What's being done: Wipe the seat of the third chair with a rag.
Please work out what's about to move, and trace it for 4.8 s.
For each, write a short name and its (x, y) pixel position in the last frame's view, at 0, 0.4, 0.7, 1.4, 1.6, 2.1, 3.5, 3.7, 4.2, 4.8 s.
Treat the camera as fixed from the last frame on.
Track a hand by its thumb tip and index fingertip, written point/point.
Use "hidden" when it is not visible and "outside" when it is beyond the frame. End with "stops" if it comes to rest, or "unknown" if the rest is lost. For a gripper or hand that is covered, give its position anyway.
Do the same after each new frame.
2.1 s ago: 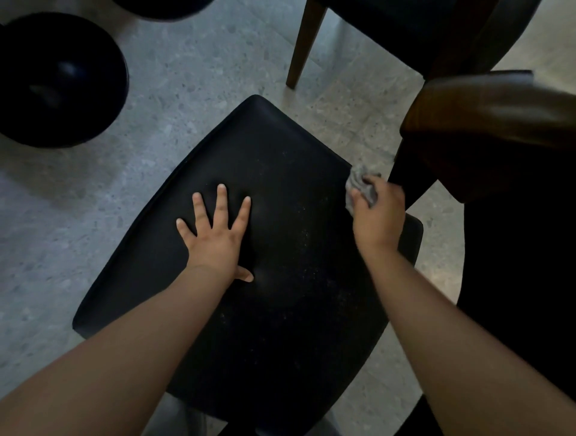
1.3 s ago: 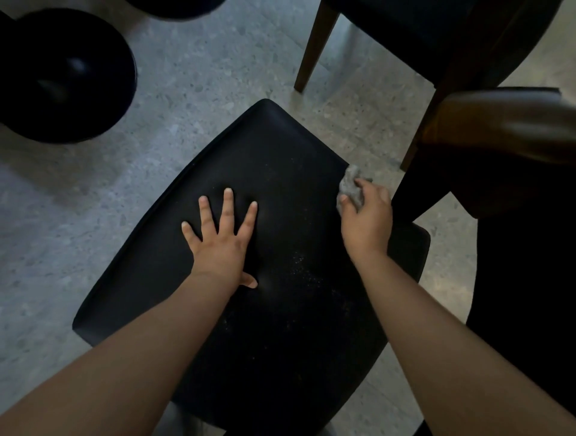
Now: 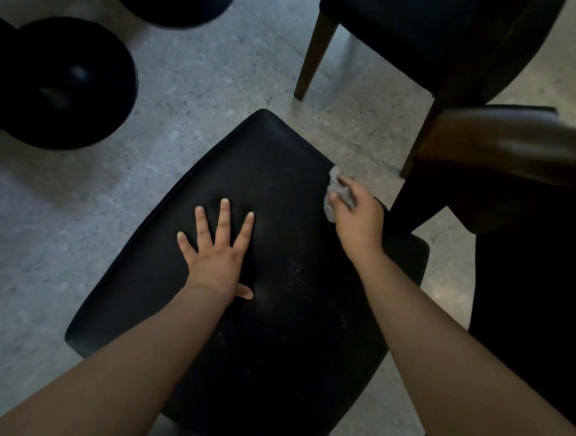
crumpled grey rag: (337, 191) (354, 186) (307, 202) (344, 167) (305, 168) (298, 157) (270, 133) (268, 119) (231, 144) (201, 174)
left hand: (255, 295)/(248, 210) (256, 295)/(248, 210) (256, 295)/(247, 209) (256, 293)/(240, 206) (245, 278)/(215, 194) (233, 268)/(180, 186) (235, 267)/(182, 189) (235, 267)/(182, 189) (233, 267)/(181, 189) (210, 268)/(154, 195)
right hand: (333, 192)/(339, 172) (358, 179)/(359, 176) (309, 201)/(309, 182) (341, 164)/(353, 146) (299, 169)/(302, 150) (296, 158)/(294, 142) (271, 132)/(270, 115) (265, 111)/(264, 101) (228, 141)/(220, 123) (200, 173)/(191, 161)

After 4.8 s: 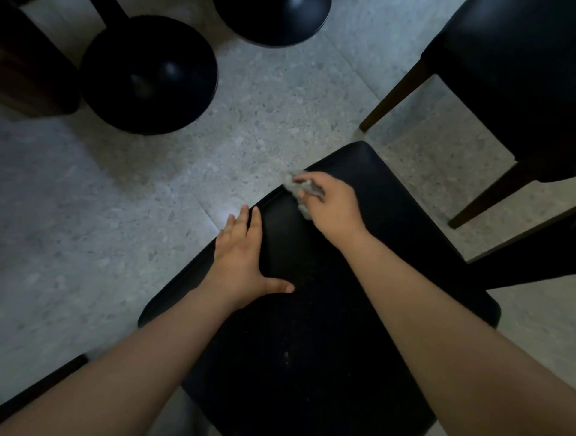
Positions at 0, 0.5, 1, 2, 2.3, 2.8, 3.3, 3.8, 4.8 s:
crumpled grey rag: (301, 192) (293, 209) (320, 239) (338, 261) (398, 243) (399, 265) (424, 281) (431, 310) (434, 348)
left hand: (295, 286)/(254, 203) (270, 297)/(236, 219) (287, 317)/(258, 229) (287, 317)/(259, 232) (287, 316)/(258, 231) (291, 321)/(267, 239) (301, 346)/(278, 259) stops
right hand: (302, 191)/(295, 179) (296, 204)/(286, 191) (324, 237)/(315, 224) (343, 263)/(336, 247) (399, 245)/(401, 228) (397, 268)/(401, 253) (427, 285)/(426, 270) (431, 320)/(433, 301) (431, 360)/(437, 340)

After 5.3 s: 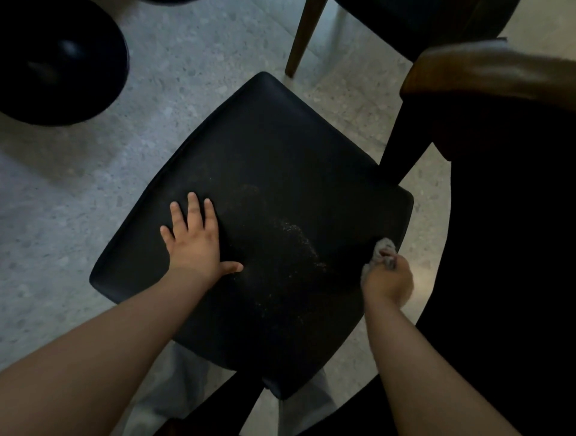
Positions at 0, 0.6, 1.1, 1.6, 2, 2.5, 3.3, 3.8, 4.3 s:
crumpled grey rag: (381, 258) (371, 278) (359, 290) (342, 270) (362, 242) (438, 325) hidden hidden hidden
left hand: (244, 264)/(205, 197) (244, 265)/(205, 197) (243, 266)/(205, 196) (235, 259)/(202, 195) (232, 263)/(204, 217) (138, 402)/(80, 306) unknown
right hand: (384, 263)/(384, 251) (368, 285)/(372, 279) (357, 296)/(362, 289) (348, 263)/(346, 255) (366, 231)/(364, 217) (424, 276)/(415, 279) unknown

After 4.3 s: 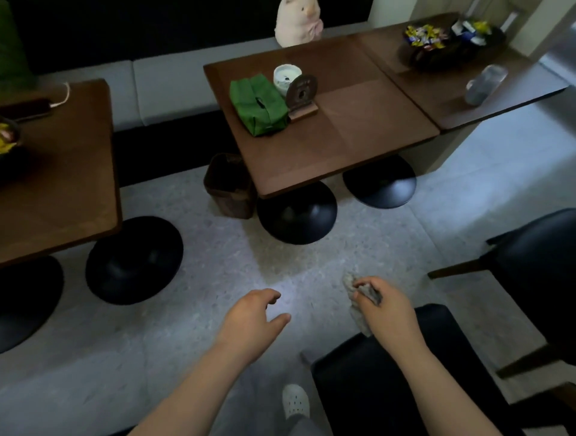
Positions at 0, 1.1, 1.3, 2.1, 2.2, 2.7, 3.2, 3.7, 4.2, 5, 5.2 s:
crumpled grey rag: (358, 301) (450, 294) (462, 305) (477, 375) (473, 382) (480, 383) (444, 374) outside outside outside outside
left hand: (290, 309)/(280, 286) (428, 235)/(433, 224) (453, 242)/(459, 235) (522, 333)/(536, 347) (528, 348)/(543, 366) (539, 386)/(547, 416) (484, 389)/(488, 414) (452, 434)/outside outside stops
right hand: (355, 291)/(354, 293) (455, 291)/(453, 287) (469, 304)/(463, 302) (482, 380)/(482, 383) (476, 379)/(474, 390) (483, 393)/(481, 390) (445, 378)/(445, 383) outside outside outside outside

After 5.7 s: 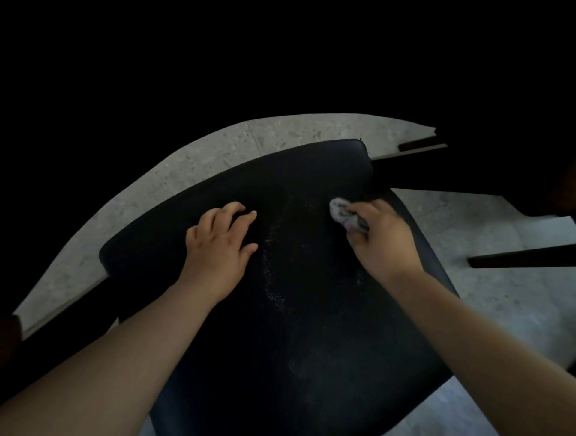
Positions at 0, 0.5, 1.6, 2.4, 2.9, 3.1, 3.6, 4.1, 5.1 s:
crumpled grey rag: (347, 216) (348, 148) (290, 150) (299, 228) (288, 251) (286, 228) (282, 251) (292, 297) (328, 249)
left hand: (255, 242)/(252, 206) (251, 247)/(249, 214) (252, 244)/(251, 211) (249, 267)/(233, 237) (244, 290)/(227, 252) (241, 292)/(228, 254) (230, 289)/(224, 256) (233, 289)/(226, 257) (285, 273)/(268, 225)
right hand: (353, 227)/(350, 207) (355, 152)/(355, 138) (294, 149)/(289, 136) (307, 233)/(287, 223) (296, 255)/(275, 250) (296, 230)/(277, 219) (290, 254)/(270, 245) (305, 301)/(279, 294) (336, 257)/(318, 248)

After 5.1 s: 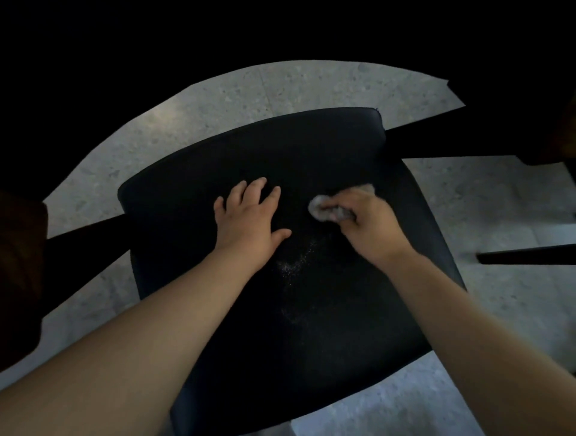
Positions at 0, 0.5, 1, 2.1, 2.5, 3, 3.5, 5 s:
crumpled grey rag: (332, 208) (354, 215) (366, 223) (397, 259) (408, 249) (419, 275) (432, 302) (404, 178)
left hand: (288, 227)/(276, 180) (289, 227)/(277, 181) (288, 227)/(277, 180) (290, 226)/(281, 182) (325, 240)/(317, 200) (326, 243)/(316, 202) (327, 246)/(315, 202) (331, 250)/(318, 203)
right hand: (339, 216)/(323, 206) (359, 226)/(345, 210) (371, 229)/(359, 216) (400, 262)/(391, 246) (412, 256)/(404, 237) (423, 285)/(417, 266) (434, 313)/(433, 292) (413, 180)/(407, 162)

